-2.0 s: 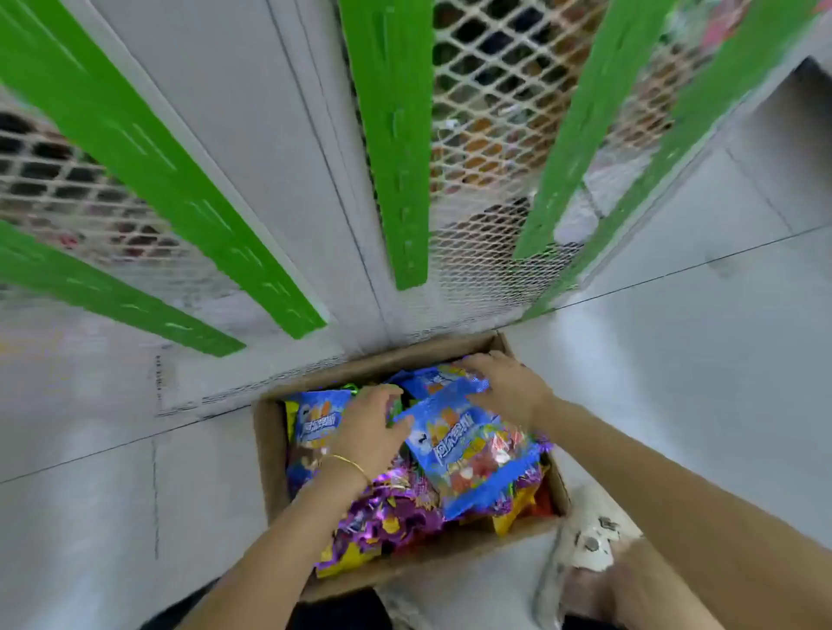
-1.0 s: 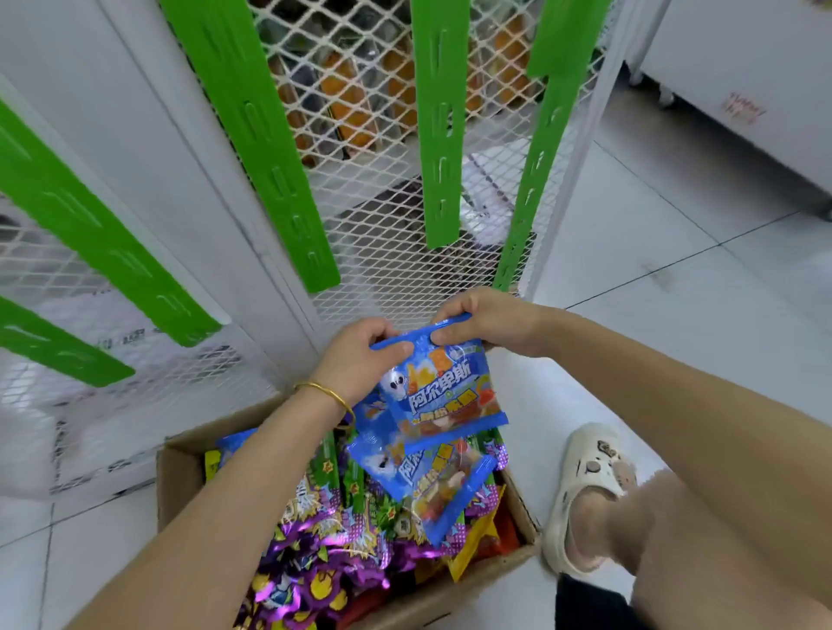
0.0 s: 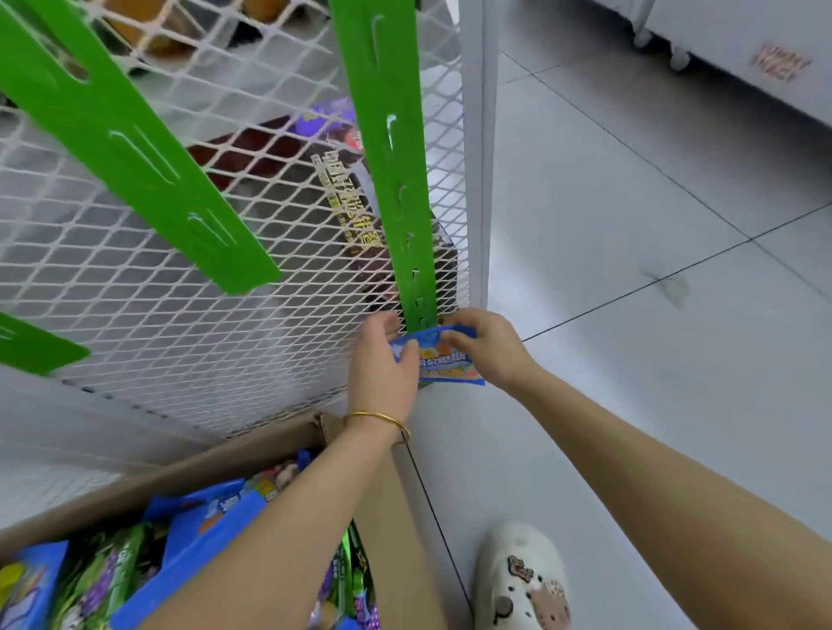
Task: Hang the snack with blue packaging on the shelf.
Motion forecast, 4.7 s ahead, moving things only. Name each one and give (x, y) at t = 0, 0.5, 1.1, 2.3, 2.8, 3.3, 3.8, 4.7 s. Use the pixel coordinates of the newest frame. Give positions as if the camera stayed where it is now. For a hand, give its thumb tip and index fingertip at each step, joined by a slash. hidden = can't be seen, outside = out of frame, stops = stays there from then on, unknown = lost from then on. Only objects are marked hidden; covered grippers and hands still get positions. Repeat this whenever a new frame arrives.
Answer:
blue snack packet: (441, 357) (444, 358) (436, 366) (439, 386) (436, 380) (404, 402) stops
blue snack packet: (192, 564) (192, 564) (192, 564) (192, 564) (192, 564) (249, 629) (206, 605) (480, 355)
left hand: (408, 340)/(397, 313) (419, 340)/(407, 315) (397, 340)/(393, 323) (424, 316)/(425, 337) (421, 348)/(433, 331) (261, 467)/(270, 452) (249, 480)/(235, 489) (442, 282)/(428, 325)
right hand: (445, 330)/(442, 331) (447, 335)/(442, 337) (438, 347)/(431, 347) (436, 327)/(444, 331) (458, 350)/(460, 344) (358, 435)/(352, 431) (239, 538)/(237, 513) (460, 312)/(461, 313)

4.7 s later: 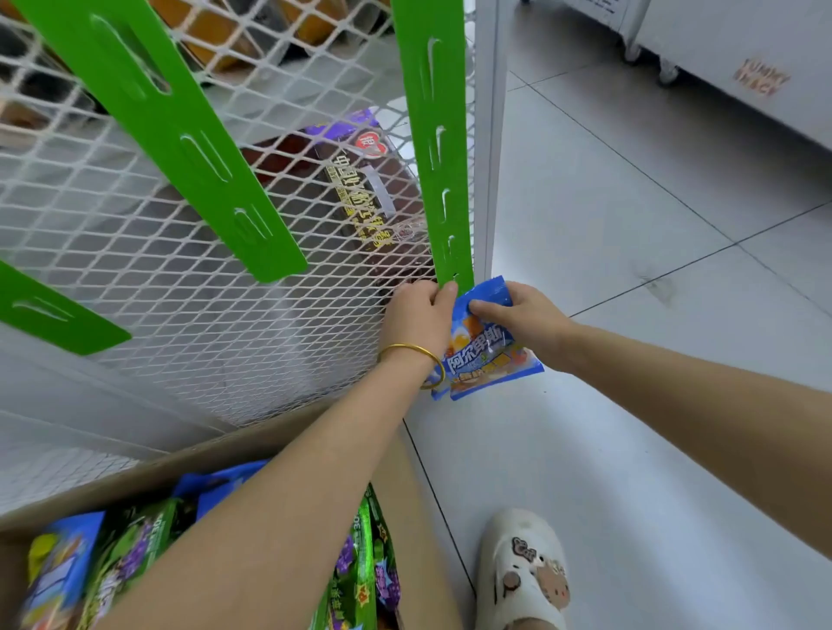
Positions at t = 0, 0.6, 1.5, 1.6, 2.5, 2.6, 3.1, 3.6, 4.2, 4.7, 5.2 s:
blue snack packet: (486, 343) (477, 352) (456, 350) (445, 343) (426, 369) stops
blue snack packet: (225, 494) (225, 494) (225, 494) (225, 494) (255, 501) (260, 501) (425, 401) (477, 338) (463, 341) (441, 331) (424, 345)
blue snack packet: (62, 569) (62, 569) (62, 569) (62, 569) (62, 569) (62, 569) (62, 569) (62, 569) (62, 569) (62, 569) outside
left hand: (450, 278)/(438, 317) (445, 277)/(442, 309) (433, 319)/(436, 321) (396, 336)/(398, 315) (197, 476)/(220, 474) (186, 465)/(214, 459) (337, 401)/(377, 365) (441, 266)/(425, 294) (438, 259)/(419, 299) (394, 315)/(396, 284) (136, 524)/(160, 478)
right hand: (466, 306)/(467, 307) (465, 305)/(465, 312) (473, 327)/(501, 323) (460, 342)/(478, 341) (304, 398)/(325, 415) (302, 385)/(317, 419) (411, 337)/(402, 346) (462, 297)/(465, 294) (458, 291)/(467, 292) (461, 319)/(495, 309) (265, 446)/(271, 437)

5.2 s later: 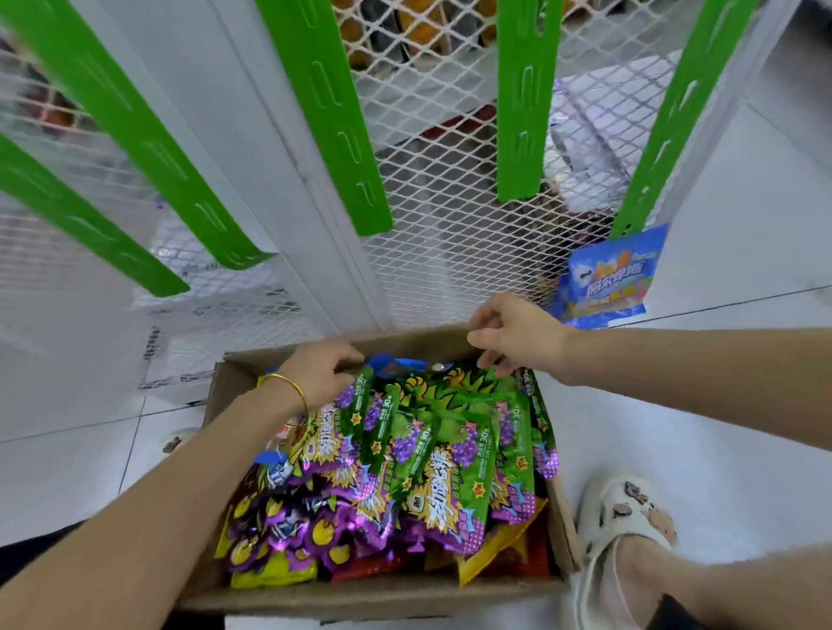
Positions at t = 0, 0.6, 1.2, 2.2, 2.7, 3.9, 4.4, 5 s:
blue snack packet: (273, 455) (298, 390) (442, 326) (650, 245) (626, 262) (617, 266) stops
blue snack packet: (394, 365) (394, 365) hidden hidden hidden (403, 364) (402, 352) (556, 336)
left hand: (353, 372)/(364, 347) (310, 410)/(294, 394) (454, 344)/(451, 333) (637, 171)/(624, 203) (634, 168)/(627, 200) (381, 356)/(380, 344) (415, 337)/(407, 334) (519, 303)/(553, 248)
right hand: (468, 331)/(471, 326) (400, 360)/(407, 359) (453, 321)/(452, 327) (661, 186)/(668, 196) (646, 206)/(652, 216) (444, 350)/(448, 342) (455, 288)/(453, 280) (577, 278)/(576, 271)

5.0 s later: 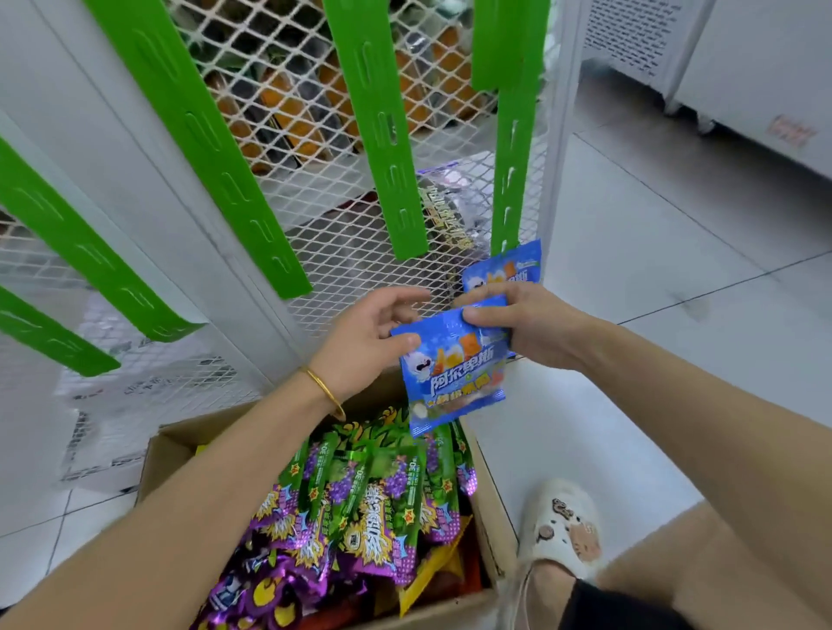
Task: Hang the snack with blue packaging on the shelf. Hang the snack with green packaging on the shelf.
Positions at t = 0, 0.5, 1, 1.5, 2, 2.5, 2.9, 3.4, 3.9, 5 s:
blue snack packet: (454, 364) (528, 296) (535, 256) (522, 280) (514, 269) (517, 267) (509, 272) stops
green cartoon snack bag: (224, 491) (224, 491) (224, 491) (224, 491) (224, 491) (224, 491) (224, 491) (226, 511) (266, 440) (568, 72)
left hand: (417, 340)/(431, 294) (507, 224)/(494, 204) (524, 193)/(514, 217) (519, 200)/(507, 222) (479, 247)/(489, 221) (438, 300)/(449, 274) (293, 399)/(311, 386) (182, 442)/(203, 424) (260, 404)/(223, 382) outside
right hand: (459, 315)/(457, 309) (534, 250)/(534, 249) (535, 202)/(541, 201) (528, 226)/(534, 224) (536, 246)/(550, 224) (503, 281)/(521, 264) (380, 421)/(391, 409) (295, 437)/(320, 410) (365, 362)/(351, 359) (550, 82)/(550, 72)

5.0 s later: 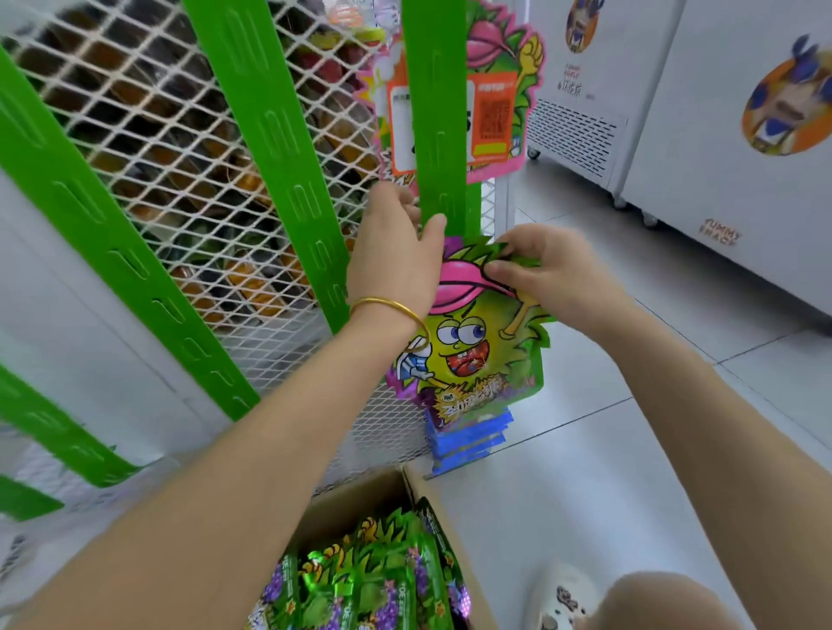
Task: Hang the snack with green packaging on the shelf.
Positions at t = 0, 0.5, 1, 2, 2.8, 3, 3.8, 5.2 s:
green cartoon snack bag: (468, 335) (460, 267) (466, 270) (493, 318) (468, 286) (473, 282) (463, 277) (461, 268)
left hand: (439, 204)/(414, 188) (467, 141)/(433, 190) (451, 141)/(437, 186) (432, 170)/(424, 180) (455, 175)/(443, 180) (439, 178)/(435, 188) (446, 178)/(421, 199) (440, 182)/(427, 207)
right hand: (482, 263)/(482, 253) (473, 194)/(468, 185) (487, 184)/(491, 179) (504, 245)/(494, 227) (472, 188)/(479, 184) (475, 176)/(481, 172) (464, 180)/(477, 175) (458, 169)/(473, 164)

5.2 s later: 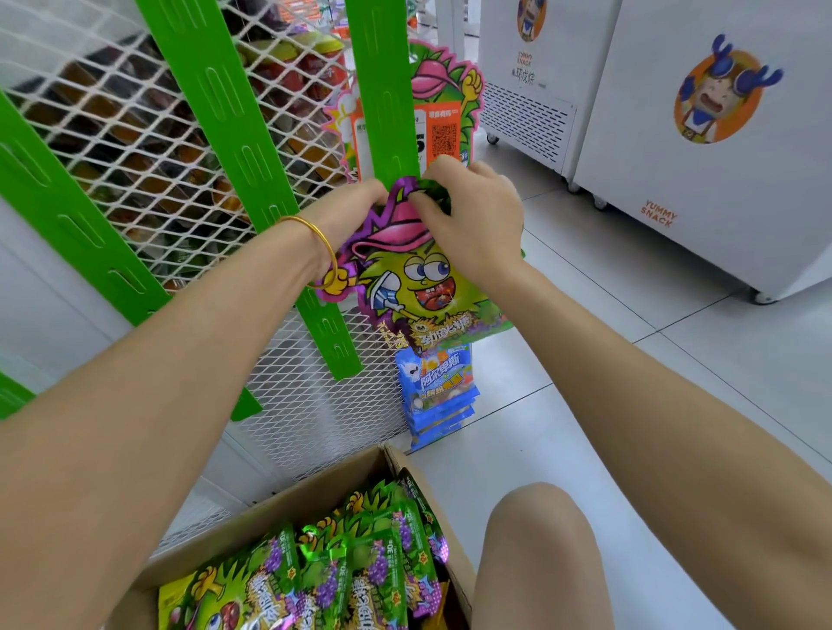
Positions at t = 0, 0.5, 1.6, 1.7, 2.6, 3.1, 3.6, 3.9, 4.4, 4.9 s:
green cartoon snack bag: (422, 273) (431, 296) (383, 331) stops
green cartoon snack bag: (231, 598) (231, 598) (231, 598) (231, 598) (300, 530) (331, 480) (431, 274) (430, 231) (435, 235) (425, 257)
left hand: (402, 201)/(391, 217) (401, 197)/(392, 219) (236, 525)/(251, 507) (221, 521)/(236, 503) (237, 538)/(232, 538) (355, 411)/(342, 400) (387, 119)/(369, 99) (408, 95)/(402, 142) (405, 99)/(385, 150) (401, 151)/(397, 167)
right hand: (416, 189)/(428, 182) (415, 202)/(417, 193) (325, 548)/(340, 525) (297, 539)/(312, 512) (360, 457)/(358, 442) (344, 404)/(343, 386) (434, 181)/(434, 168) (428, 135)/(434, 115) (428, 131)/(444, 119) (424, 182)/(447, 165)

